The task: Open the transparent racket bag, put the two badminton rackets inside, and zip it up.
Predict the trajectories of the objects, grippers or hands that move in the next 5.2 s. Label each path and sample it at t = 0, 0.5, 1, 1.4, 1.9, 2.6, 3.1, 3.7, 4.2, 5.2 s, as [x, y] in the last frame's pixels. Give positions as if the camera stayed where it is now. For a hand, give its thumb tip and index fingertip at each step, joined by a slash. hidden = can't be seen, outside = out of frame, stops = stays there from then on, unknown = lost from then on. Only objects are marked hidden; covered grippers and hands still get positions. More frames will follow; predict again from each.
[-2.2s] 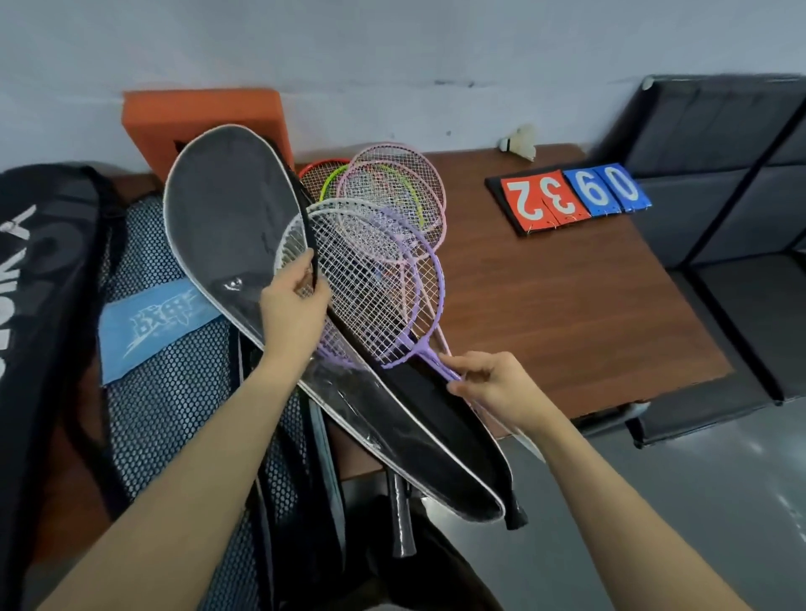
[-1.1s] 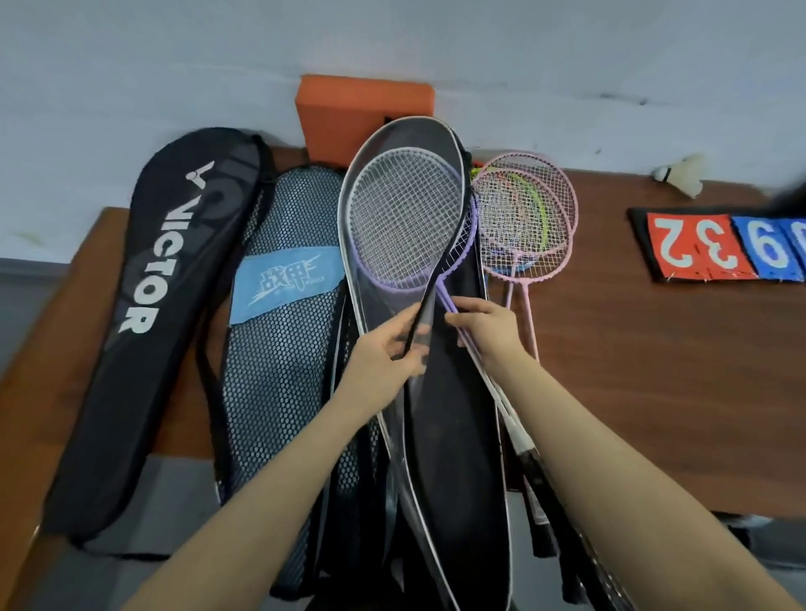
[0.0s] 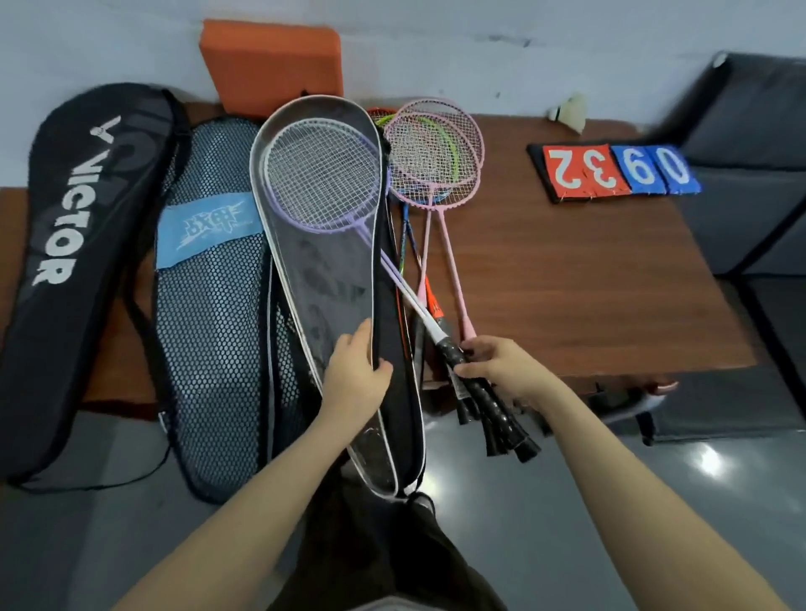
transparent racket bag: [343, 283] [363, 300] [350, 303] [354, 284] [362, 283] [391, 306] [400, 302] [401, 302] [407, 290] [374, 262]
pair of purple and white badminton rackets: [395, 277] [386, 297] [367, 282] [376, 264] [371, 276] [399, 292] [416, 286] [399, 283] [408, 284] [380, 261]
left hand: [384, 358]/[376, 315] [392, 355]/[385, 317] [396, 355]/[398, 329] [407, 328]/[404, 301] [412, 359]/[397, 322] [437, 402]/[438, 358] [449, 376]/[455, 338] [476, 361]/[477, 337] [470, 377]/[473, 340] [341, 257]/[315, 237]
right hand: [456, 369]/[457, 348] [435, 411]/[428, 382] [412, 351]/[401, 335] [482, 392]/[462, 381] [448, 408]/[442, 391] [478, 433]/[473, 392] [513, 468]/[494, 373] [501, 406]/[490, 387] [510, 400]/[510, 371] [414, 246]/[418, 224]

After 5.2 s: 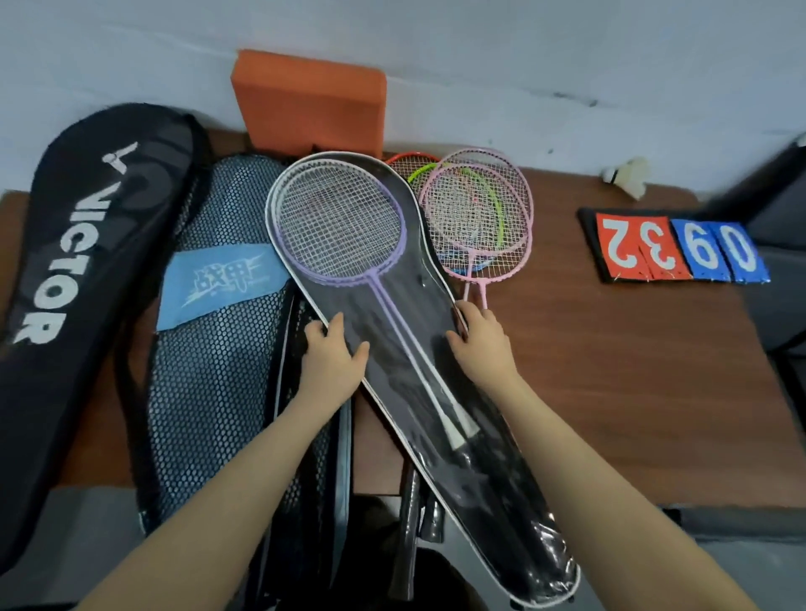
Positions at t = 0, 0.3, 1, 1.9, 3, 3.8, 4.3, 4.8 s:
transparent racket bag: [403, 346] [398, 335] [372, 363] [354, 338] [340, 328] [364, 359] [378, 375] [399, 385]
pair of purple and white badminton rackets: [409, 346] [405, 341] [385, 373] [372, 370] [363, 368] [392, 398] [399, 411] [410, 407]
left hand: [366, 341]/[338, 311] [343, 322]/[314, 290] [337, 325]/[324, 304] [373, 225]/[376, 226] [340, 203]/[341, 199] [347, 214]/[357, 198] [398, 290]/[402, 296] [416, 291]/[422, 284]
right hand: [450, 332]/[456, 304] [454, 310]/[448, 282] [409, 298]/[416, 275] [383, 243]/[385, 239] [371, 227]/[368, 224] [431, 311]/[429, 311] [433, 333]/[430, 331] [497, 394]/[493, 394]

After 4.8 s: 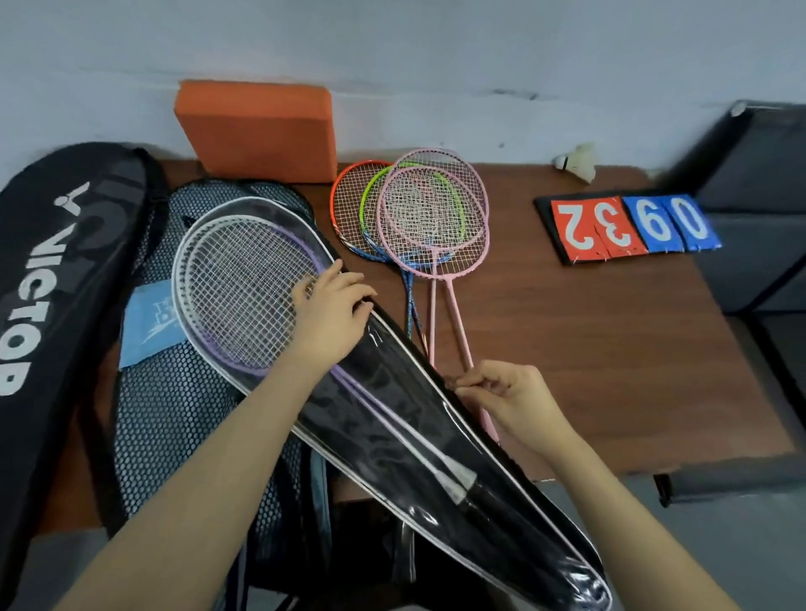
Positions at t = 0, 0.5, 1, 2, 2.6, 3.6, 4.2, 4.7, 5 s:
transparent racket bag: [365, 391] [376, 410] [385, 368] [418, 366] [443, 356] [423, 346] [401, 328] [379, 329] [351, 326]
pair of purple and white badminton rackets: [378, 411] [386, 414] [391, 375] [421, 371] [442, 360] [423, 346] [398, 329] [384, 334] [362, 331]
left hand: [373, 298]/[380, 290] [431, 366]/[429, 368] [470, 360]/[474, 353] [574, 422]/[565, 423] [587, 379]/[589, 385] [550, 367]/[544, 363] [510, 346]/[503, 346] [498, 367]/[490, 354] [418, 388]/[376, 362]
right hand: [459, 388]/[455, 388] [462, 401]/[461, 401] [530, 415]/[530, 417] [602, 440]/[606, 442] [648, 417]/[653, 422] [599, 389]/[604, 390] [580, 377]/[584, 378] [563, 408]/[560, 393] [472, 369]/[467, 332]

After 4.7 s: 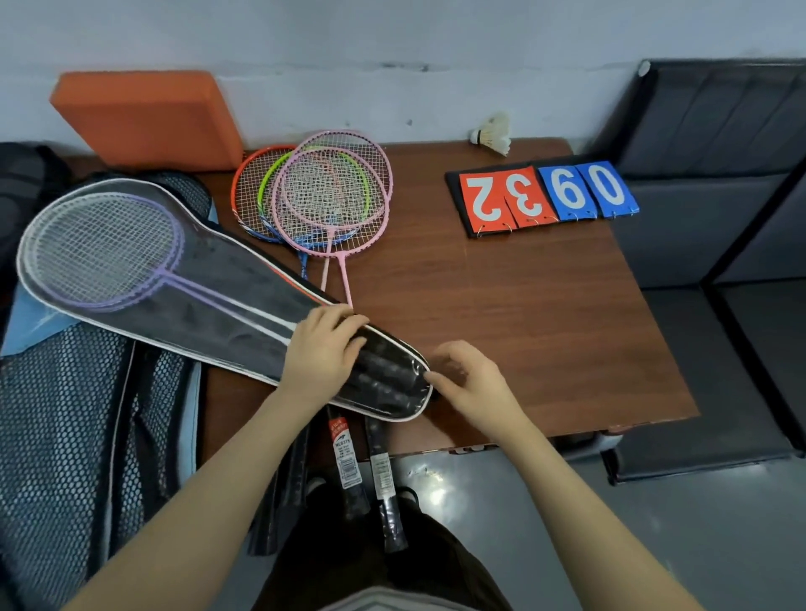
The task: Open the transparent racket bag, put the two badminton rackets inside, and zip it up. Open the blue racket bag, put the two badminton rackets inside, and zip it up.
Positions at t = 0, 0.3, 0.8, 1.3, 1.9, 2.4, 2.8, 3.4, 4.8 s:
transparent racket bag: [220, 300] [214, 302] [200, 313] [160, 359] outside outside outside outside outside
pair of purple and white badminton rackets: [227, 305] [226, 307] [210, 312] [156, 346] outside outside outside outside outside
blue mesh racket bag: [63, 403] [63, 403] [63, 403] [63, 403] [63, 403] [63, 403] [63, 403] [63, 403] [125, 373]
left hand: [362, 336]/[360, 324] [288, 362]/[248, 338] [245, 367]/[188, 342] [152, 401]/[108, 361] outside outside outside outside [83, 428]/[73, 398]
right hand: [426, 375]/[425, 360] [341, 340]/[340, 304] [294, 339]/[281, 297] [237, 386]/[222, 349] outside outside outside outside [140, 390]/[134, 391]

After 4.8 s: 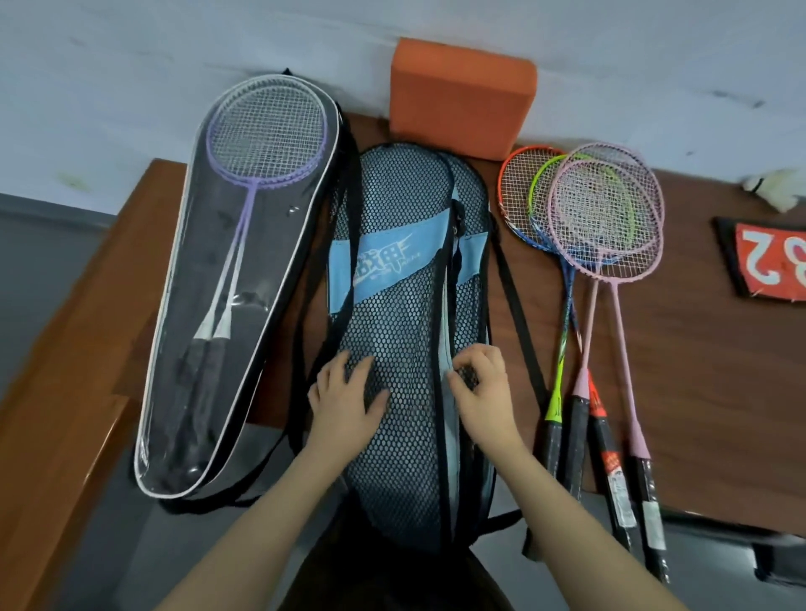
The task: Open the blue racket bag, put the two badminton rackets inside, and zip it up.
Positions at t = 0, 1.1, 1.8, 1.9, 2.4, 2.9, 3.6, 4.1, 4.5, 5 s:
blue mesh racket bag: [397, 340] [447, 362] [535, 364] [533, 363] [521, 335] [473, 313] [489, 316] [478, 319] [477, 317] [479, 324]
pair of pink badminton rackets: [606, 340] [606, 340] [606, 340] [606, 340] [606, 340] [606, 340] [610, 323] [595, 318] [596, 318] [625, 328]
left hand: [385, 388]/[370, 355] [453, 302]/[458, 259] [540, 289]/[553, 250] [530, 283]/[535, 263] [516, 247]/[536, 210] [493, 240]/[506, 217] [523, 273]/[528, 252] [518, 271]/[523, 250] [506, 273]/[513, 251] [505, 275]/[508, 252]
right hand: [450, 371]/[452, 371] [510, 341]/[502, 310] [560, 301]/[568, 265] [567, 308]/[560, 273] [592, 285]/[586, 253] [542, 297]/[537, 274] [626, 354]/[628, 327] [598, 322]/[604, 303] [586, 317]/[609, 297] [620, 326]/[638, 296]

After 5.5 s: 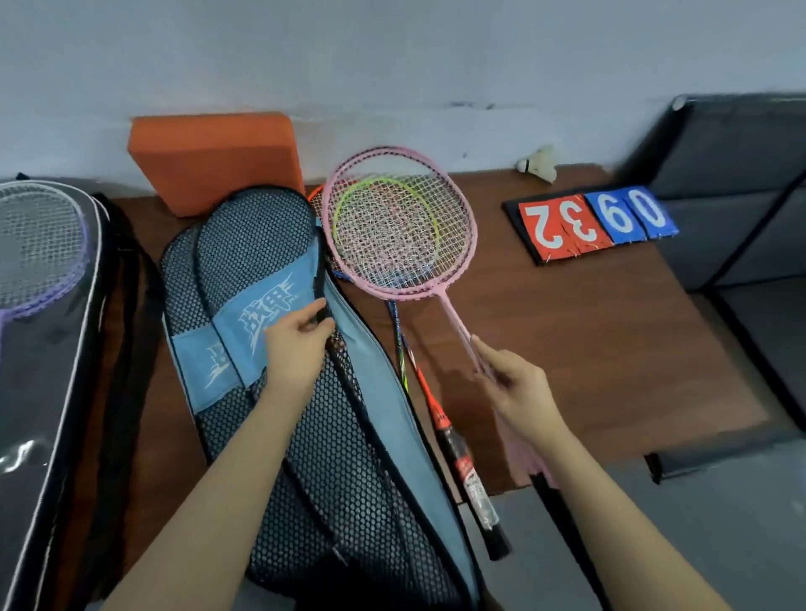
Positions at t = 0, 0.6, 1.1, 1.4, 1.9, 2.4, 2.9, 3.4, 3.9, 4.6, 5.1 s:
blue mesh racket bag: [334, 384] [375, 375] [385, 382] [384, 385] [375, 403] [400, 400] [366, 389] [337, 391] [351, 403] [388, 439] [374, 464]
pair of pink badminton rackets: [476, 355] [526, 405] [528, 414] [533, 434] [512, 441] [499, 425] [403, 365] [378, 363] [392, 382] [418, 403] [400, 438]
left hand: [329, 319]/[321, 296] [355, 291]/[351, 263] [375, 297]/[358, 254] [376, 311]/[355, 256] [429, 386]/[396, 338] [431, 382]/[415, 330] [371, 401]/[375, 339] [345, 408]/[343, 352] [452, 487]/[418, 437] [466, 544]/[450, 488] [469, 549]/[457, 483]
right hand: [480, 378]/[474, 333] [527, 418]/[515, 378] [529, 429]/[517, 392] [537, 449]/[520, 412] [516, 459]/[492, 428] [498, 442]/[479, 407] [395, 377]/[384, 343] [378, 379]/[377, 343] [483, 477]/[476, 439] [526, 555]/[510, 493] [499, 566]/[481, 536]

